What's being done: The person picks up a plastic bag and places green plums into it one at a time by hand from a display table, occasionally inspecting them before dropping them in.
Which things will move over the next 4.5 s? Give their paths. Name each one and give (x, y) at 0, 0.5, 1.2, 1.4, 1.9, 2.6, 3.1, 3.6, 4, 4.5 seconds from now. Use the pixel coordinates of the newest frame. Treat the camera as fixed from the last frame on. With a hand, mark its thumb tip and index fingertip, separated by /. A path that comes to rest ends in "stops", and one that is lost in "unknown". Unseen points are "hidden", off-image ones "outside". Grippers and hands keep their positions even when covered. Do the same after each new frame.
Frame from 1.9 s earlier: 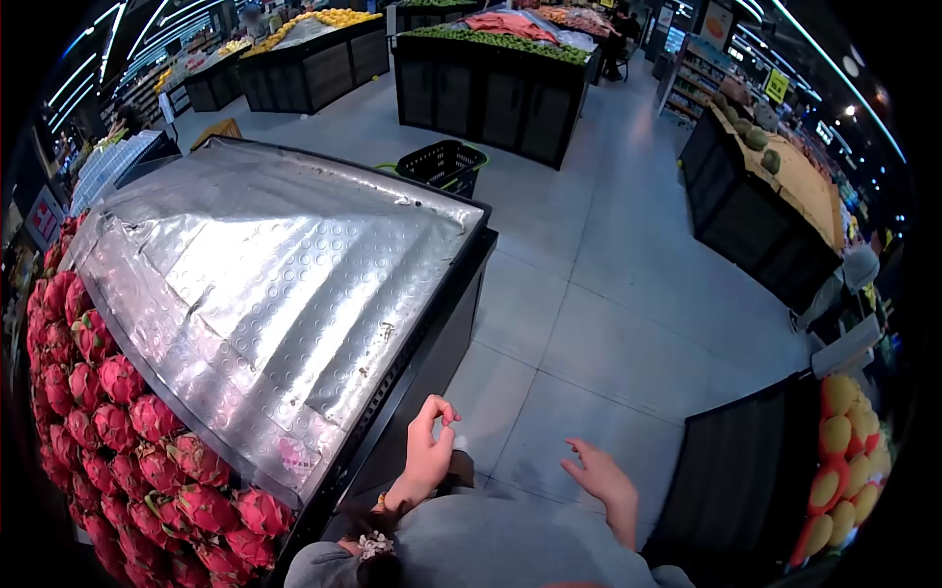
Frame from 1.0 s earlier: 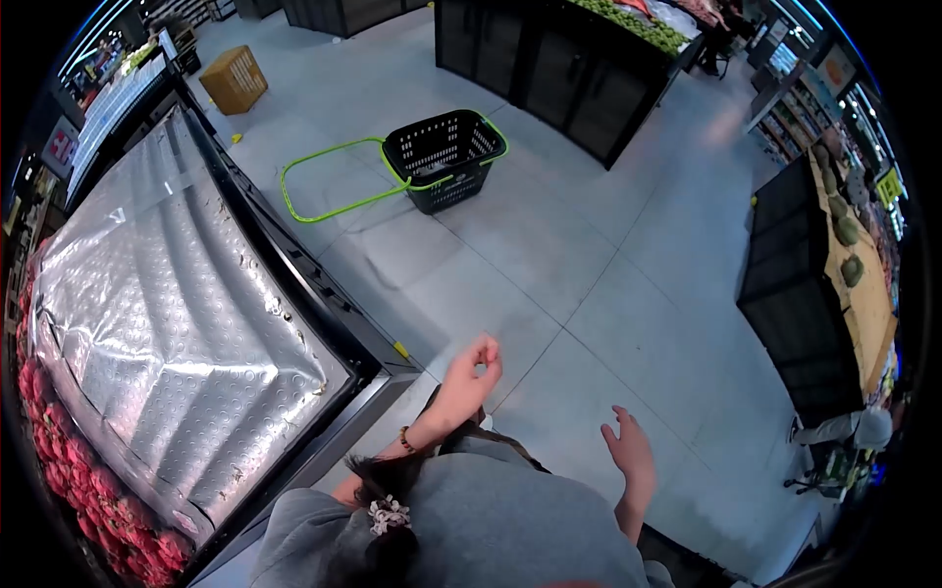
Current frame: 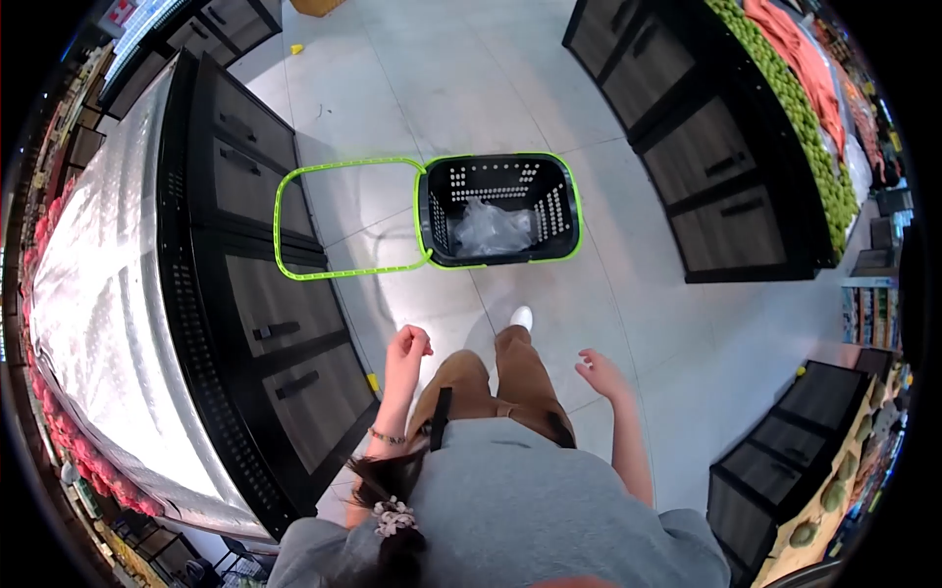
black shopping basket with green handle: (497, 209) (497, 209) (497, 209) (497, 209) (497, 209) (502, 205) (528, 182) (576, 179) (618, 165) (662, 153)
clear plastic produce bag: (492, 228) (492, 228) (488, 222) (496, 226) (529, 200) (656, 275) (715, 331) (751, 303) (788, 300) (872, 227)
crumpled clear plastic bag: hidden hidden hidden hidden (476, 195) (507, 212) (530, 201) (566, 195) (598, 187) (631, 177)
left hand: (422, 331)/(427, 342) (374, 273)/(379, 277) (372, 278)/(376, 278) (365, 279)/(366, 277) (321, 260)/(327, 261) (404, 163)/(395, 171) (522, 105)/(514, 101) (601, 46)/(603, 46) (673, 40)/(676, 42) (719, 63)/(717, 45)
right hand: (576, 367)/(581, 356) (492, 239)/(502, 219) (485, 223)/(487, 218) (483, 226)/(479, 223) (534, 197)/(534, 195) (667, 287)/(665, 281) (724, 343)/(724, 339) (759, 313)/(760, 307) (801, 308)/(801, 303) (876, 231)/(877, 224)

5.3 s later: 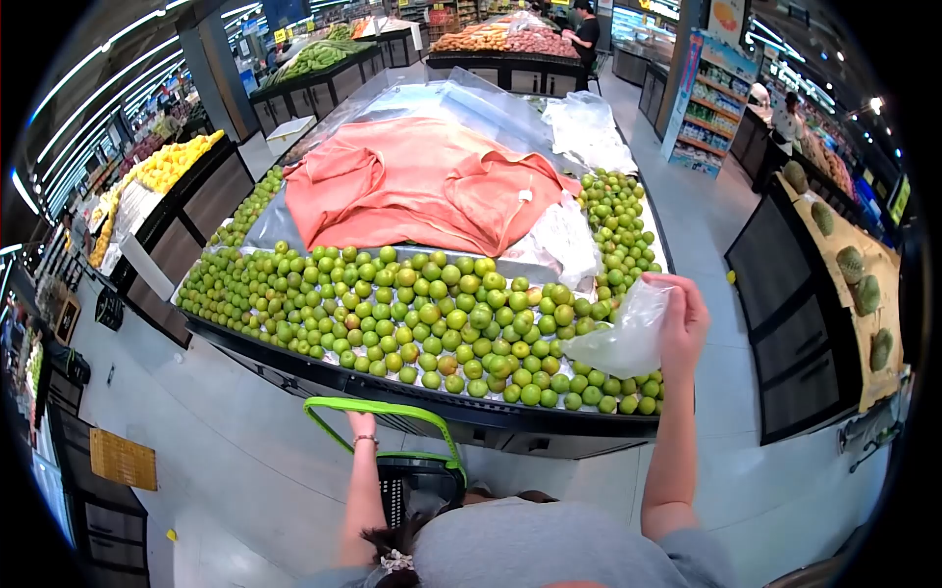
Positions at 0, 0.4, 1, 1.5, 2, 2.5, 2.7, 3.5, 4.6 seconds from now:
black shopping basket with green handle: (417, 488) (407, 534) stops
clear plastic produce bag: (626, 332) (617, 390) (449, 523) outside outside outside outside outside (126, 354)
left hand: (368, 406)/(351, 396) (448, 435)/(420, 413) (391, 558)/(396, 552) outside outside outside outside outside (115, 352)/(121, 357)
right hand: (673, 284)/(658, 279) (679, 335)/(679, 327) (529, 432)/(539, 417) (455, 545)/(452, 536) outside outside outside outside (186, 306)/(190, 290)

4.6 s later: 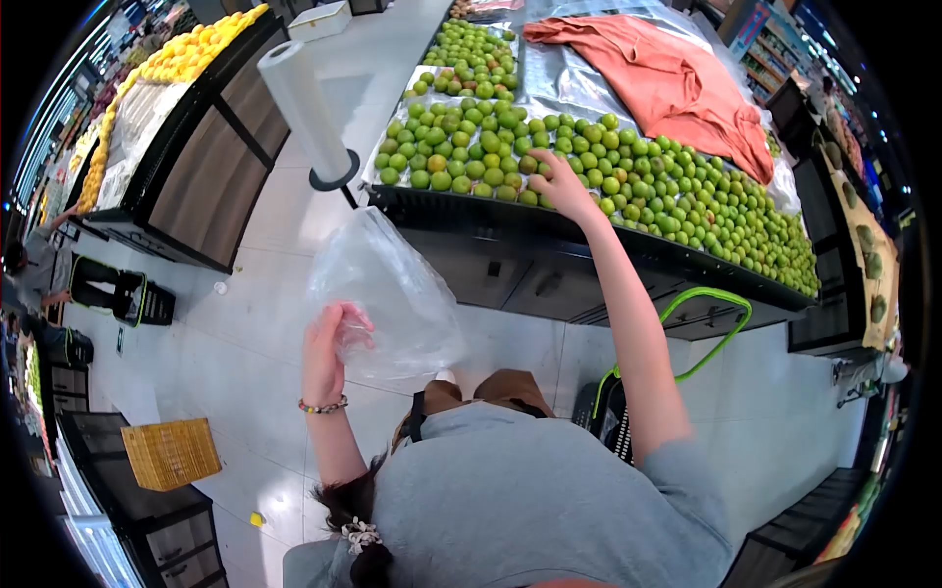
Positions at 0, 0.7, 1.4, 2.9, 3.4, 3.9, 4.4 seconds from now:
clear plastic produce bag: (383, 298) (473, 118) (429, 170) (433, 158) (392, 175) (441, 169) (498, 160)
green plum: (542, 168) (563, 63) (441, 203) hidden (364, 169) (425, 158) (488, 151)
green plum: hidden hidden hidden (432, 145) (380, 175) (444, 154) hidden
green plum: hidden hidden hidden (486, 74) (486, 74) (483, 145) (500, 167)
left hand: (333, 303)/(355, 311) (431, 118)/(439, 136) (361, 165)/(370, 178) (357, 141)/(362, 148) (314, 173)/(320, 184) (380, 153)/(389, 154) (442, 126)/(438, 135)
right hand: (531, 177)/(530, 151) (575, 65)/(565, 55) (457, 210)/(447, 205) (457, 159)/(443, 154) (455, 130)/(440, 114) (479, 140)/(467, 146) (614, 97)/(613, 84)

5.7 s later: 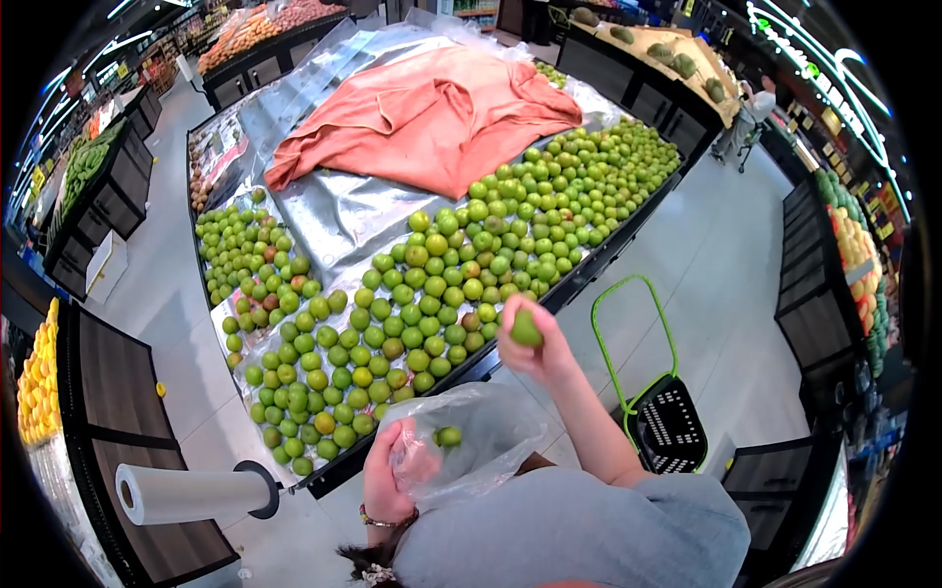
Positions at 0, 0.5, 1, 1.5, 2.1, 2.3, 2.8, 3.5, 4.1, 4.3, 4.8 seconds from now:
clear plastic produce bag: (464, 441) (580, 397) (645, 337) (637, 285) (633, 246) (642, 231) (683, 228) (692, 234) (641, 272) (628, 285) (618, 282)
green plum: (525, 328) (553, 383) (641, 336) (637, 293) hidden hidden hidden hidden hidden hidden hidden
green plum: hidden hidden hidden (513, 182) (602, 164) (647, 160) (689, 163) (674, 246) hidden hidden hidden
left hand: (393, 422)/(402, 440) (524, 375)/(536, 400) (597, 336)/(614, 348) (595, 281)/(608, 304) (598, 230)/(608, 250) (615, 222)/(623, 241) (654, 211)/(664, 229) (662, 219)/(678, 231) (632, 286)/(643, 310) (619, 304)/(633, 326) (594, 303)/(610, 326)
right hand: (538, 309)/(511, 327) (568, 389)/(548, 371) (606, 261)/(596, 247) (515, 198)/(502, 185) (613, 164)/(602, 155) (660, 166)/(647, 149) (699, 170)/(687, 151) (675, 252)/(661, 243) (552, 167)/(540, 154) (506, 220)/(487, 203) (517, 213)/(500, 198)

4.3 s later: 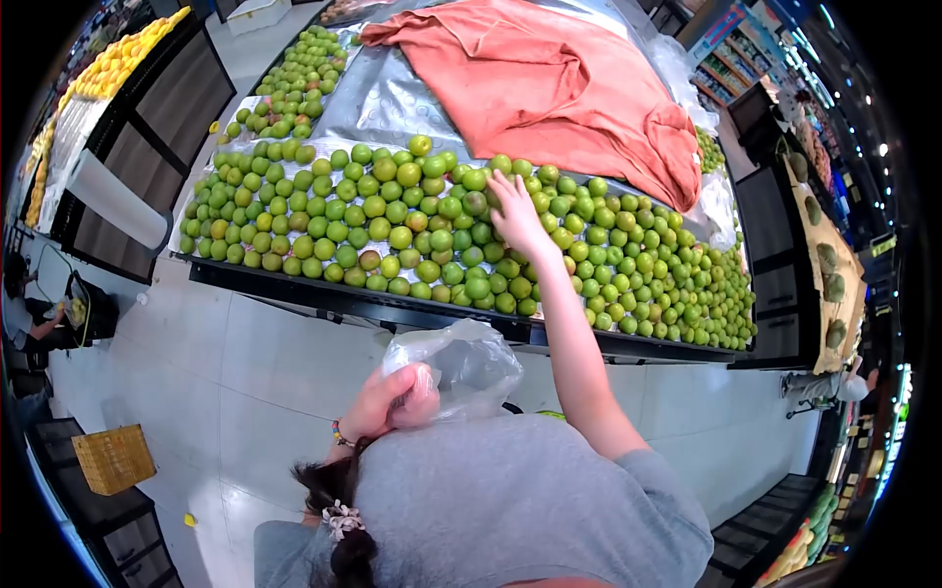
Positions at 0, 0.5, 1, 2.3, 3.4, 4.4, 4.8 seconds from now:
clear plastic produce bag: (453, 370) (446, 354) (440, 362) (493, 372) (379, 400) (395, 371) (395, 363)
green plum: (500, 165) (500, 165) (500, 165) (569, 301) (380, 403) hidden hidden
green plum: hidden hidden hidden hidden (456, 255) (481, 280) (455, 319)
left hand: (406, 371)/(405, 408) (387, 339)/(384, 378) (387, 346)/(387, 381) (433, 344)/(431, 382) (319, 395)/(333, 425) (340, 345)/(342, 378) (344, 334)/(344, 367)
right hand: (494, 211)/(491, 180) (509, 214)/(501, 184) (500, 180)/(488, 161) (598, 297)/(572, 286) (449, 271)/(454, 240) (495, 287)/(481, 266) (448, 341)/(474, 304)

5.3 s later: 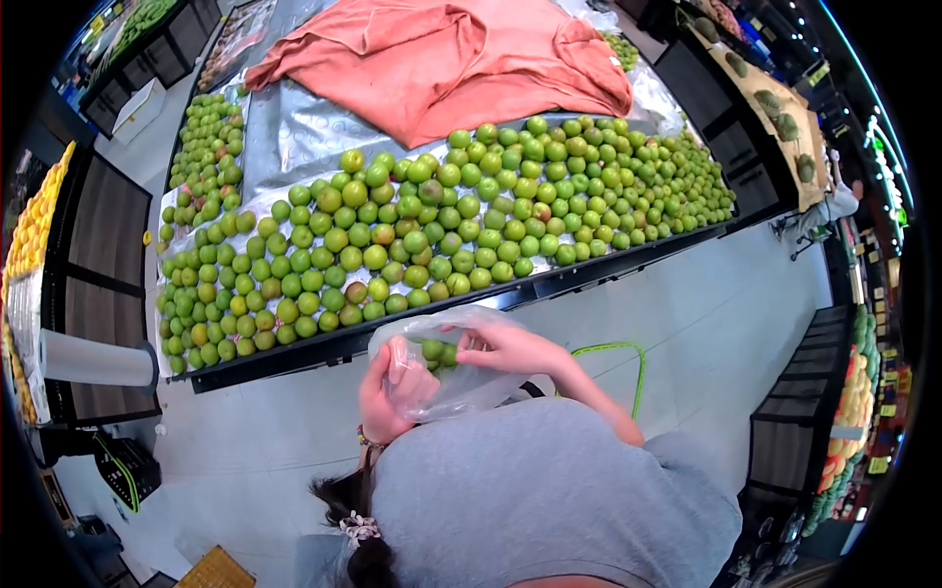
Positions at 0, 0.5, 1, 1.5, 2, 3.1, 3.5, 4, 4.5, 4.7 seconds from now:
clear plastic produce bag: (446, 363) (459, 331) (453, 328) (454, 310) (491, 303) (672, 286) (690, 275) (665, 270) (651, 285) (650, 281)
green plum: (450, 354) (452, 323) (440, 328) hidden hidden hidden hidden hidden hidden hidden
green plum: hidden hidden (525, 186) (474, 279) (502, 289) (682, 285) hidden hidden hidden hidden
green plum: hidden hidden hidden hidden hidden (719, 198) (733, 280) (673, 266) (663, 282) (664, 279)
left hand: (380, 341)/(393, 376) (384, 317)/(393, 353) (383, 305)/(391, 341) (391, 287)/(399, 321) (403, 280)/(410, 317) (635, 258)/(645, 285) (661, 246)/(671, 270) (631, 258)/(643, 285) (604, 271)/(624, 294) (606, 269)/(621, 296)
right hand: (463, 360)/(448, 332) (538, 209)/(544, 183) (515, 196)/(531, 176) (478, 296)/(465, 269) (577, 228)/(562, 223) (721, 210)/(720, 185) (739, 282)/(725, 288) (698, 163)/(688, 151) (617, 130)/(628, 119) (625, 126)/(638, 115)

